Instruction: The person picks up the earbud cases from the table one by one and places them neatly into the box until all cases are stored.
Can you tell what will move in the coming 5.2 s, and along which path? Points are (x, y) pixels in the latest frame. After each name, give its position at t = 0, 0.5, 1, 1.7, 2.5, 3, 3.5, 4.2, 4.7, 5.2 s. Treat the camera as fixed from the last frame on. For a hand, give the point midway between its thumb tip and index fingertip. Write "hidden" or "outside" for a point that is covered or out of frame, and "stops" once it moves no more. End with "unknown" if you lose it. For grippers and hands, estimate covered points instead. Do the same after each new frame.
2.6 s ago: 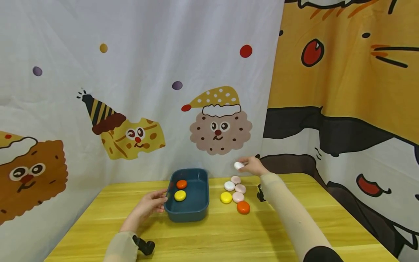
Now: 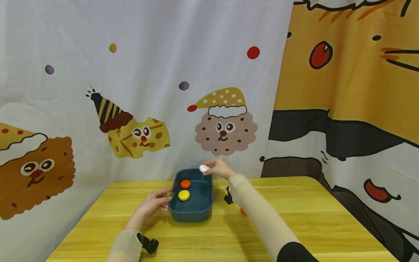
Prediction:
white round earbud case: (204, 168) (197, 170) (196, 170) (195, 173) (194, 175) (191, 189) stops
right hand: (203, 170) (197, 172) (196, 171) (194, 174) (193, 176) (192, 175) (196, 171) (215, 168) (228, 179) (243, 195)

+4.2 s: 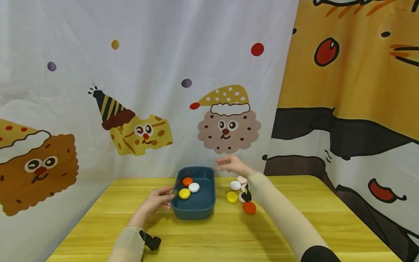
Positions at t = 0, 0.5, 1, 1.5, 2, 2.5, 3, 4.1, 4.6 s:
orange round earbud case: (249, 207) (249, 207) (249, 207) (249, 207) (249, 207) (248, 209) (248, 209) (247, 202) (246, 192)
right hand: (217, 166) (231, 178) (246, 194) (250, 200) (249, 204) (248, 208) (248, 210) (247, 203) (246, 194)

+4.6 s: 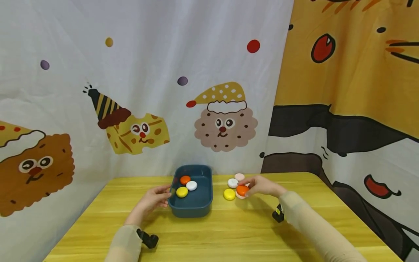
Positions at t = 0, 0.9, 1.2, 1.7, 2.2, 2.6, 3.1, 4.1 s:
orange round earbud case: (243, 190) (233, 181) (232, 177) (228, 173) (224, 169) (221, 168) (216, 166) (210, 166)
right hand: (243, 191) (234, 182) (232, 179) (227, 174) (223, 170) (220, 168) (215, 166) (209, 166)

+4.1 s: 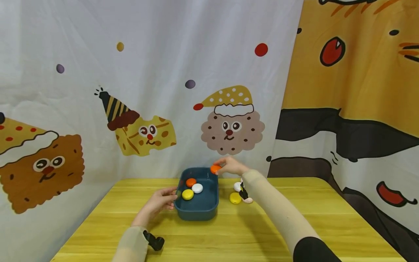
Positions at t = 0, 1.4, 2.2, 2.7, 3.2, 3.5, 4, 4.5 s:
orange round earbud case: (216, 169) (210, 171) (205, 182) stops
right hand: (215, 169) (208, 172) (213, 170) (231, 168) (248, 181) (248, 191) (247, 196) (246, 201)

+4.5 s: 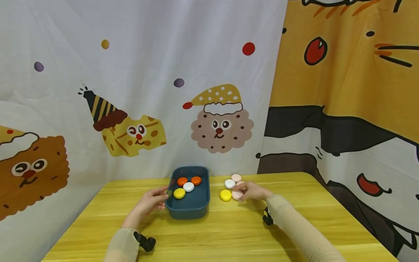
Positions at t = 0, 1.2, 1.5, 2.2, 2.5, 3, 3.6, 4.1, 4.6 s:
pink round earbud case: (238, 194) (237, 195) (238, 193) (239, 183) (238, 178) (236, 173) (226, 175) (217, 175) (205, 176)
right hand: (237, 197) (236, 198) (238, 194) (238, 183) (237, 178) (235, 174) (225, 175) (215, 176) (203, 177)

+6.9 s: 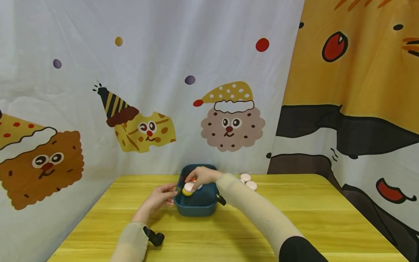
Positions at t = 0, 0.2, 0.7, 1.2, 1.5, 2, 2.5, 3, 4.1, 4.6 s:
pink round earbud case: (190, 187) (189, 188) (187, 199) stops
right hand: (188, 187) (188, 189) (187, 190) (190, 185) (199, 178) (222, 173) (244, 175) (249, 182) (249, 186) (251, 185)

